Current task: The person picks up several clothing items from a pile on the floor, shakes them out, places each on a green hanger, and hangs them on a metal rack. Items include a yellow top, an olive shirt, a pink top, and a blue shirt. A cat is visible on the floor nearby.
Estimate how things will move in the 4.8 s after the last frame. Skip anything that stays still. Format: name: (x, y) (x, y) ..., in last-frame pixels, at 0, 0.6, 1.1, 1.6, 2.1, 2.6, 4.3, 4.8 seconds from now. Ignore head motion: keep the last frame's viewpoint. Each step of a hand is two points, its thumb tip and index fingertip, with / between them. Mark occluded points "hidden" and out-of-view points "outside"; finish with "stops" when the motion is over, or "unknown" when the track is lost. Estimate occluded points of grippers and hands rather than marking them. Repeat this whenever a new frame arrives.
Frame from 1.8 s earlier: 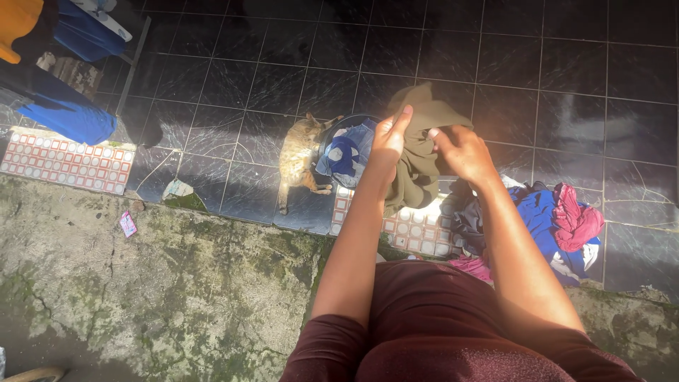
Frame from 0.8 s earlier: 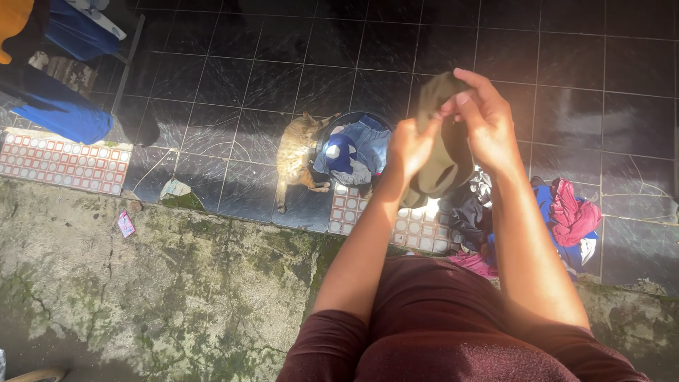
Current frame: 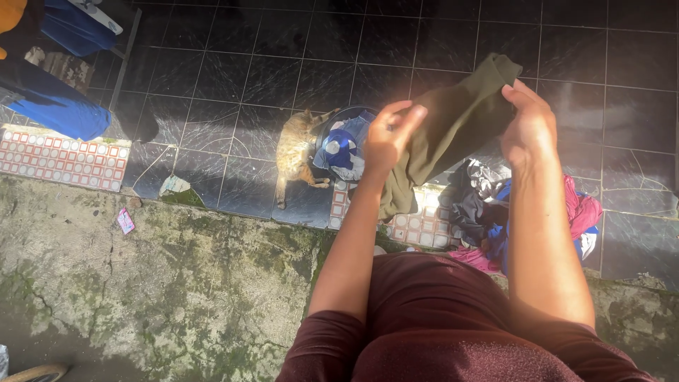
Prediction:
olive green trousers: (446, 127) (408, 149) (401, 149) (436, 138) (428, 135) (474, 135) (433, 74) (330, 38)
left hand: (428, 115)/(413, 103) (395, 128)/(392, 136) (376, 100)/(379, 98) (432, 145)/(399, 100) (394, 92)/(390, 92) (453, 134)/(457, 94) (351, 18)/(362, 19) outside
right hand: (507, 87)/(507, 79) (560, 86)/(565, 86) (505, 96)/(516, 88) (443, 83)/(455, 108) (481, 102)/(497, 93) (500, 109)/(485, 96) outside unknown

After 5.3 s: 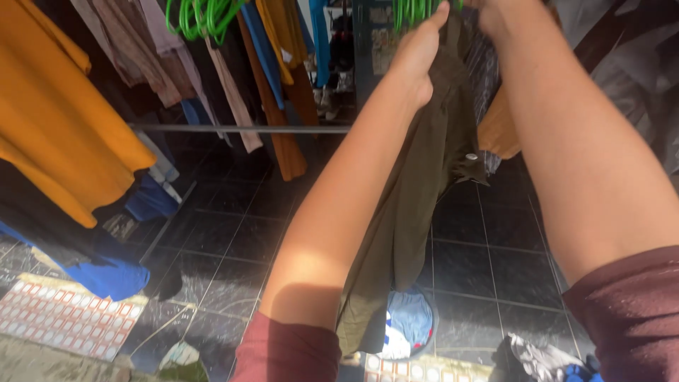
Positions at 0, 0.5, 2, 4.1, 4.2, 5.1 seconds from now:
olive green trousers: (419, 175) (427, 148) (463, 257) (535, 236) (519, 234) (423, 225)
green hanger: hidden outside (579, 180) hidden (629, 153) hidden
left hand: (446, 11)/(434, 23) (437, 6)/(429, 31) (528, 166)/(521, 158) (492, 155)/(554, 133) (470, 150)/(520, 125) (382, 161)/(393, 147)

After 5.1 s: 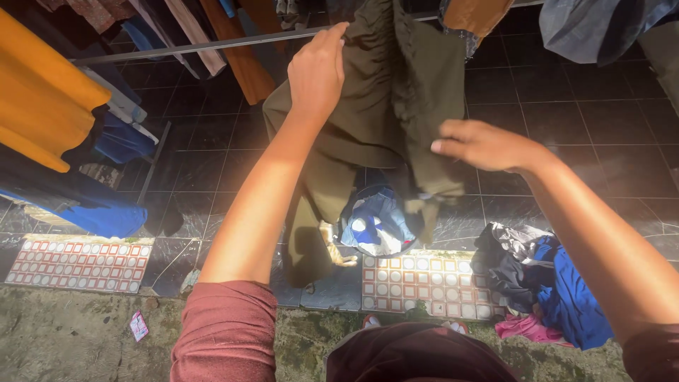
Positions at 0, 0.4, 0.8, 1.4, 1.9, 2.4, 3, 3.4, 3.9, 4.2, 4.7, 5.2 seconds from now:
olive green trousers: (387, 111) (374, 104) (354, 138) (196, 191) (35, 164) outside outside outside outside outside stops
green hanger: hidden hidden (285, 19) hidden hidden outside hidden hidden hidden hidden hidden hidden
left hand: (335, 44)/(345, 25) (316, 43)/(327, 30) (254, 72)/(263, 49) (42, 130)/(48, 98) outside outside outside outside outside outside (159, 231)/(174, 221) (266, 321)/(282, 311)
right hand: (438, 138)/(431, 133) (451, 38)/(438, 17) (377, 85)/(371, 87) (132, 121)/(147, 129) outside outside outside outside outside outside (236, 267)/(242, 261) outside

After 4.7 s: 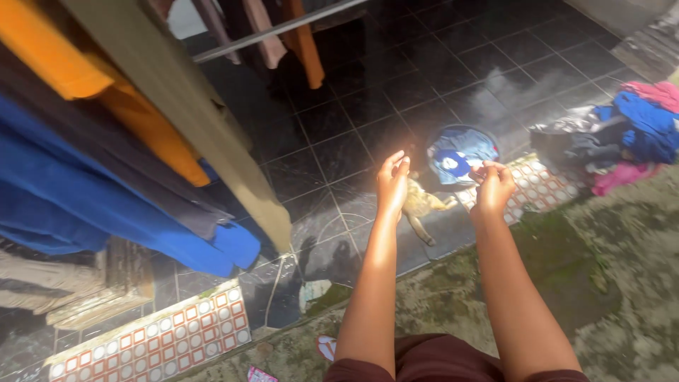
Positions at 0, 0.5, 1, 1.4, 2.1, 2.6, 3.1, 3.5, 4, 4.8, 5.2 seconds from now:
pink top: (656, 94) (656, 94) (656, 94) (656, 94) (656, 94) (656, 94) (655, 92) (655, 89) outside outside outside
left hand: (406, 159)/(402, 153) (541, 199)/(532, 195) (600, 151)/(592, 152) outside/(674, 130) outside outside outside/(672, 76) outside/(674, 86) outside outside outside
right hand: (486, 167)/(485, 162) (634, 228)/(631, 224) outside outside outside outside (657, 105)/(649, 105) (663, 96)/(672, 95) outside outside outside

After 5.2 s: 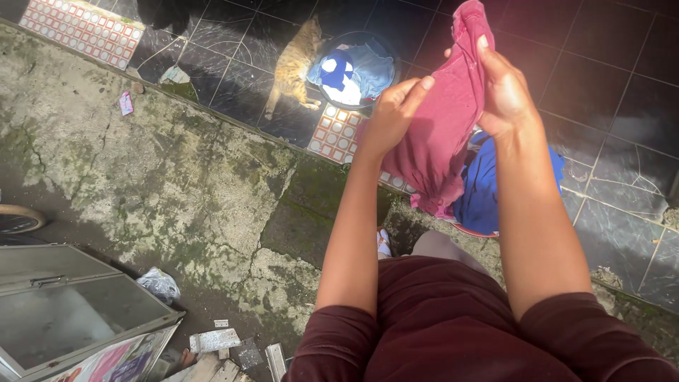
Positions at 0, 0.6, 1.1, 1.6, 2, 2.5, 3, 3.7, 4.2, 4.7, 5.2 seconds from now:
pink top: (440, 122) (412, 94) (409, 63) (405, 67) (323, 78) (319, 78) (354, 86) (324, 62) (358, 57) (358, 42) (338, 50)
left hand: (429, 81)/(426, 94) (404, 57)/(390, 56) (413, 114)/(373, 84) (337, 60)/(330, 54) (319, 46)/(307, 49) (292, 58)/(304, 52) (328, 73)/(328, 78) (320, 7)/(328, 0) (313, 32)/(321, 54) (342, 4)/(349, 13) outside/(277, 27)
right hand: (482, 39)/(458, 47) (435, 86)/(430, 74) (452, 2)/outside outside (351, 63)/(370, 15) (353, 42)/(346, 39) (378, 31)/(389, 35) (334, 62)/(338, 68) outside (367, 15)/(377, 14) (395, 19)/(391, 22)

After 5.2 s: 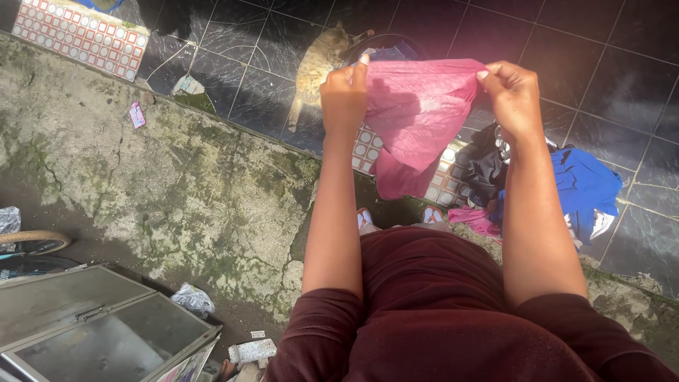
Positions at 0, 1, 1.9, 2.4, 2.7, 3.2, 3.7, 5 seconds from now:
pink top: (419, 111) (461, 107) (453, 105) (458, 123) (442, 121) (496, 107) (487, 114) (450, 102)
left hand: (359, 59)/(355, 92) (419, 73)/(427, 66) (461, 117)/(414, 57) (429, 81)/(435, 82) (447, 83)/(439, 66) (461, 75)/(468, 79) (502, 66)/(505, 63) (467, 67)/(444, 57)
right hand: (482, 73)/(479, 78) (518, 80)/(515, 96) (501, 83)/(506, 79) (515, 88)/(518, 79) (486, 97)/(486, 108) (542, 82)/(548, 98) (500, 111)/(503, 92) (477, 94)/(471, 96)

